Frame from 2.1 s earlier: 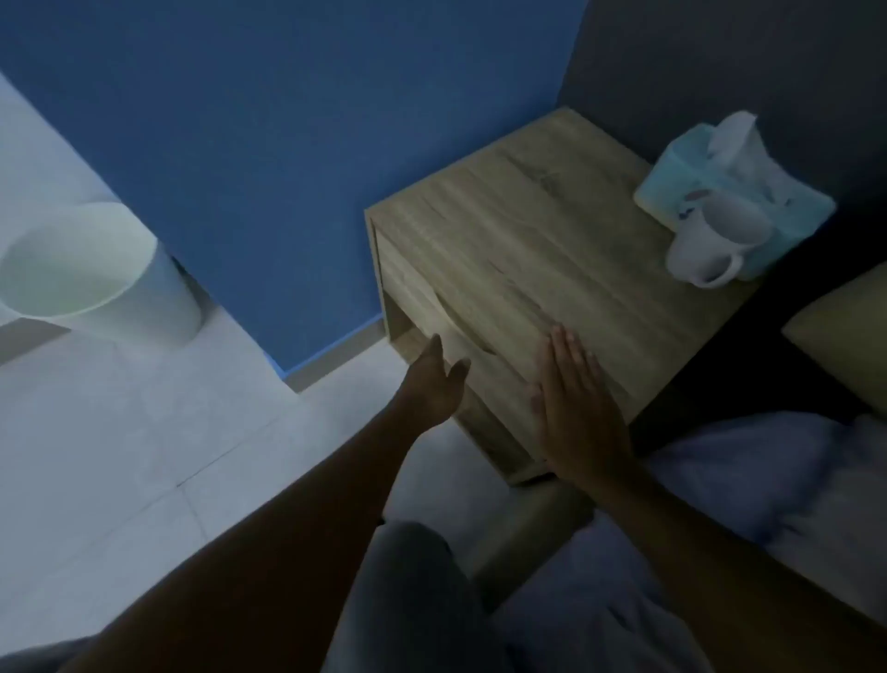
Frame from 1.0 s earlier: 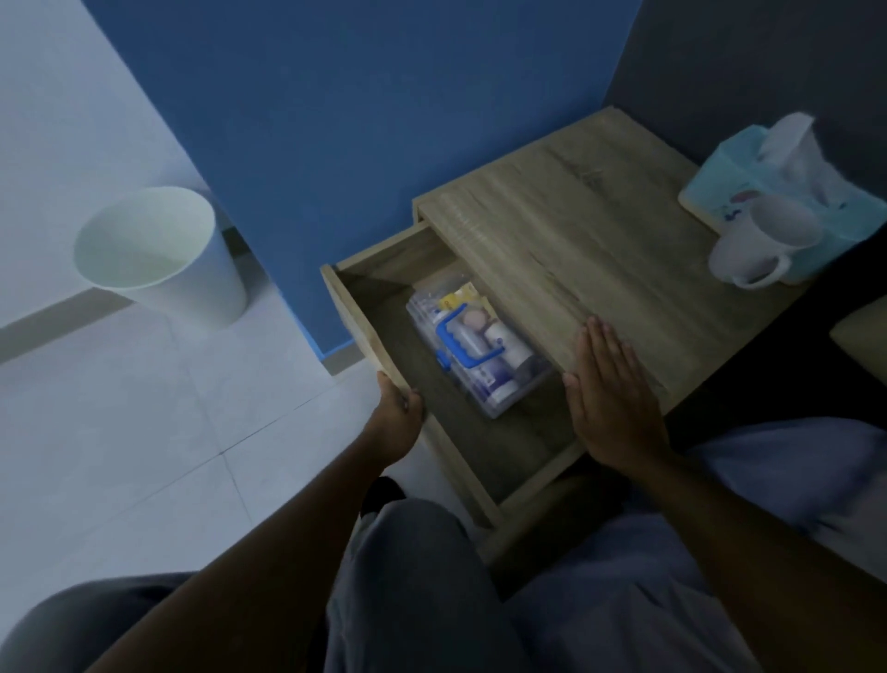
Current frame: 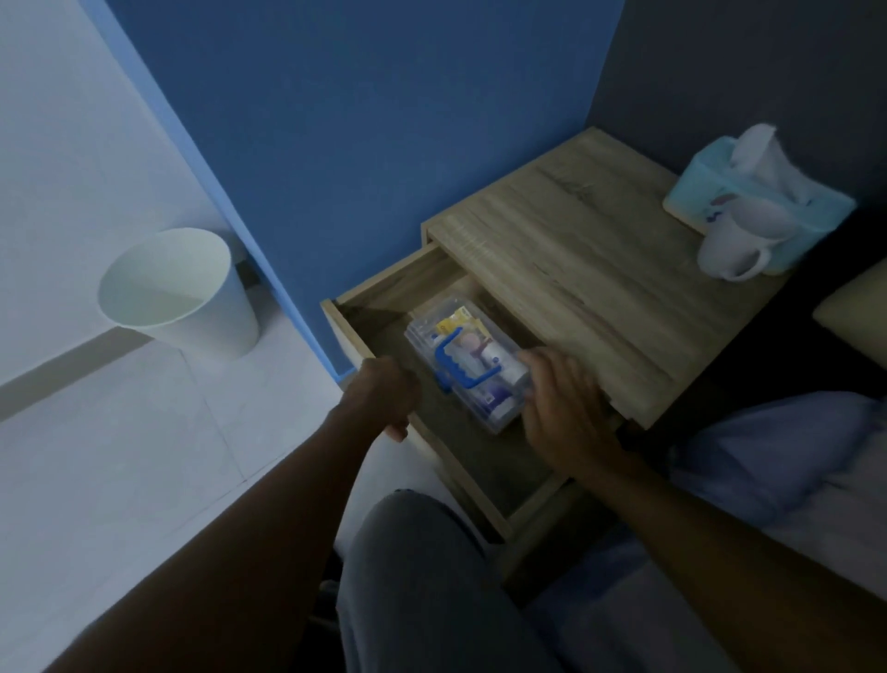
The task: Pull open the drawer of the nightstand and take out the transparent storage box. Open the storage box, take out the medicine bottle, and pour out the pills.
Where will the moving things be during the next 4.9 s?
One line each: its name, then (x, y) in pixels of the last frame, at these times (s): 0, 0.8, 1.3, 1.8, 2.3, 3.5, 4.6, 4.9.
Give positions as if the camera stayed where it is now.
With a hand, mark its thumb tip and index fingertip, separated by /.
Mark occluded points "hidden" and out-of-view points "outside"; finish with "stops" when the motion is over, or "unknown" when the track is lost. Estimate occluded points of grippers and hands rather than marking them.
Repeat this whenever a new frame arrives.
transparent storage box with blue handle: (471, 361) (467, 362) (475, 264) (519, 217) (512, 207) (524, 206) stops
small clear pill jar: (483, 335) (483, 335) (483, 335) (483, 335) (483, 335) (483, 335) (508, 187) (508, 187)
round pink jar lid: (482, 333) (482, 333) (482, 333) (482, 333) (482, 333) (482, 333) (508, 184) (508, 185)
left hand: (416, 396)/(410, 404) (434, 330)/(422, 316) (428, 211)/(392, 213) (465, 173)/(449, 173) (484, 207)/(474, 226) (472, 269)/(479, 196) (479, 256)/(481, 197) (477, 253)/(479, 197)
right hand: (521, 397)/(522, 362) (511, 374)/(536, 359) (530, 264)/(554, 250) (585, 208)/(597, 211) (533, 221)/(574, 188) (630, 126)/(631, 111) (506, 189)/(502, 181) (511, 192)/(502, 182)

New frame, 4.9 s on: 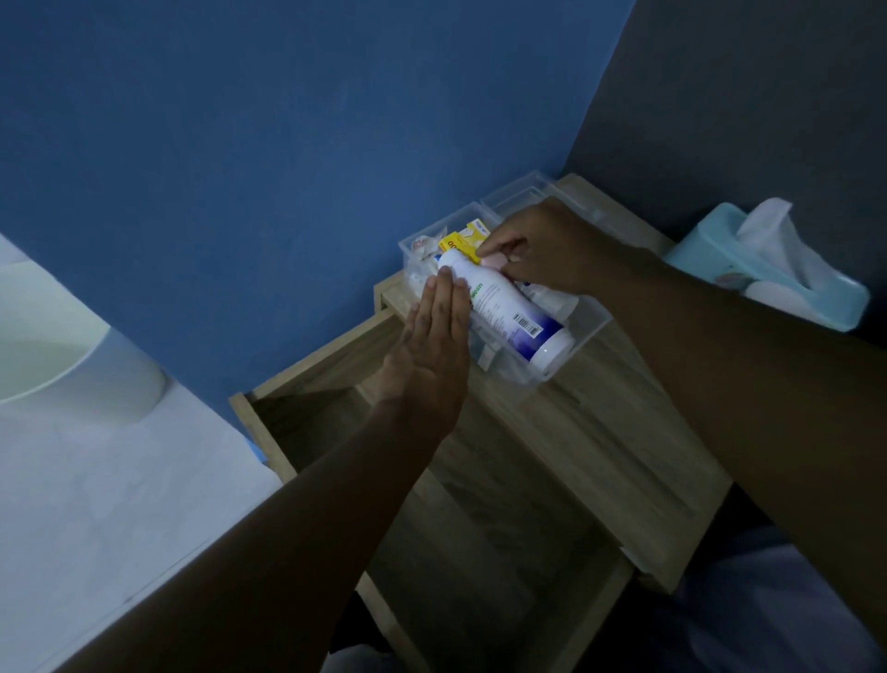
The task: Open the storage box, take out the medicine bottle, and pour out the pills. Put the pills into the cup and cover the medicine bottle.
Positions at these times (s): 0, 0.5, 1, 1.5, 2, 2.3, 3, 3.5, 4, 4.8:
small clear pill jar: (493, 262) (574, 274) (668, 370) (689, 382) (666, 379) (641, 387) (619, 417) (621, 428) stops
round pink jar lid: (493, 260) (579, 269) (693, 366) (728, 385) (702, 379) (759, 311) (679, 466) stops
white mug: (779, 300) (779, 300) (779, 300) (779, 300) (779, 300) (779, 300) (779, 300) (779, 300) (772, 326) (755, 324)
left hand: (450, 342)/(455, 272) (501, 323)/(471, 245) (656, 352)/(710, 385) (651, 371)/(725, 396) (630, 367)/(694, 379) (621, 388)/(651, 365) (643, 421)/(633, 405) (641, 450)/(622, 390) (595, 472)/(584, 416) (593, 474)/(584, 411)
right hand: (493, 262)/(482, 247) (575, 285)/(567, 246) (715, 372)/(686, 329) (721, 399)/(708, 345) (718, 390)/(686, 360) (755, 340)/(745, 262) (674, 473)/(682, 447) (680, 471)/(695, 435) (762, 353)/(802, 316) (723, 337)/(796, 279)

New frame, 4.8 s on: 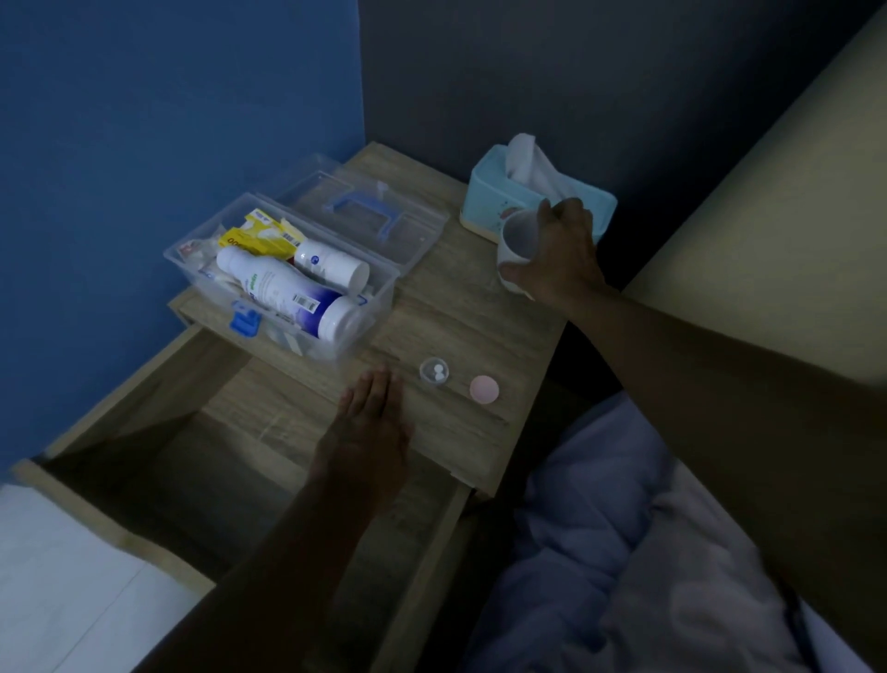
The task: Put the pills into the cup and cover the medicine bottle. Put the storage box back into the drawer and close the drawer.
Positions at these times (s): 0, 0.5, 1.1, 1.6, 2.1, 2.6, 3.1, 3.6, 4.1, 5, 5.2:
transparent storage box with blue handle: (284, 278) (284, 278) (284, 278) (284, 278) (306, 276) (279, 274) (277, 274) (283, 275) (274, 272) stops
white mug: (525, 250) (489, 300) (475, 308) (483, 313) stops
left hand: (412, 420)/(398, 367) (411, 421)/(397, 367) (362, 421)/(370, 373) (251, 366)/(215, 287) (261, 368)/(233, 283) (274, 388)/(236, 284) (232, 370)/(175, 280) (212, 335)/(183, 244) (257, 356)/(195, 288) (244, 310)/(220, 289) (263, 327)/(228, 295)
right hand: (500, 268)/(544, 204) (468, 329)/(493, 262) (449, 348)/(481, 247) (354, 267)/(393, 227) (414, 210)/(420, 218) (368, 191)/(381, 172) (317, 339)/(310, 289) (321, 342)/(317, 300) (298, 320)/(321, 258) stops

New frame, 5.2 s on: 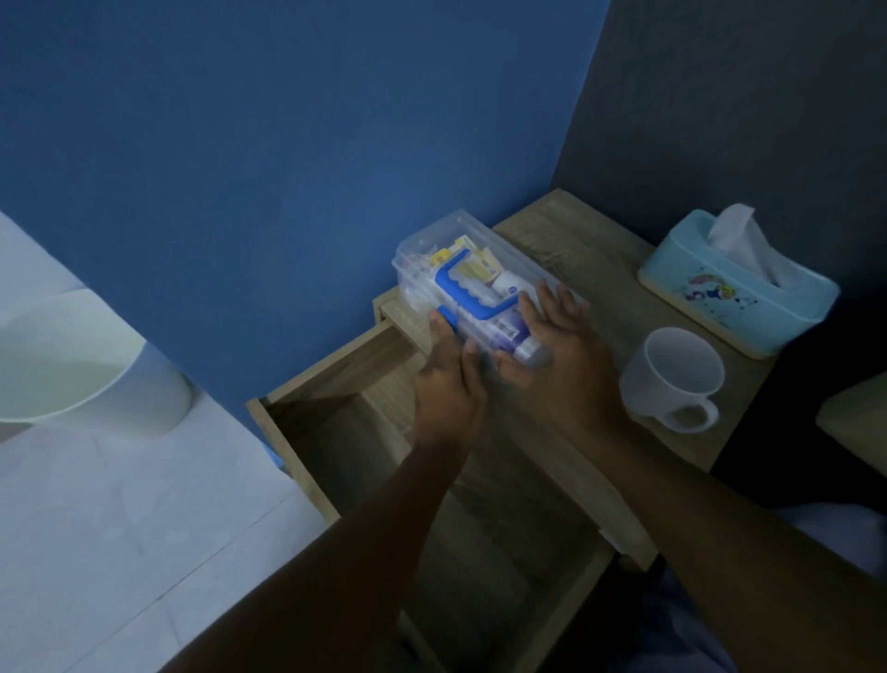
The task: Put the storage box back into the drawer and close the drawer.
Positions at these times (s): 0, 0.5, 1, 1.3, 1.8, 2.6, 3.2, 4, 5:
wooden nightstand drawer: (441, 493) (441, 493) (441, 493) (441, 493) (441, 493) (441, 493) (418, 501) (448, 461) (462, 425)
transparent storage box with blue handle: (482, 291) (489, 295) (477, 321) (446, 385) (431, 474) (429, 479) (423, 490) (423, 490) hidden
left hand: (469, 340)/(442, 305) (419, 242)/(382, 221) (416, 265)/(406, 262) (367, 321)/(356, 313) (376, 431)/(364, 410) (386, 448)/(371, 393) (364, 527)/(285, 457) (456, 474)/(391, 414) (493, 428)/(442, 385)
right hand: (501, 346)/(528, 290) (560, 304)/(591, 296) (550, 333)/(555, 338) (538, 408)/(549, 398) (500, 505)/(519, 483) (490, 512)/(524, 479) (571, 540)/(557, 464) (572, 514)/(555, 457) (579, 513)/(554, 452)

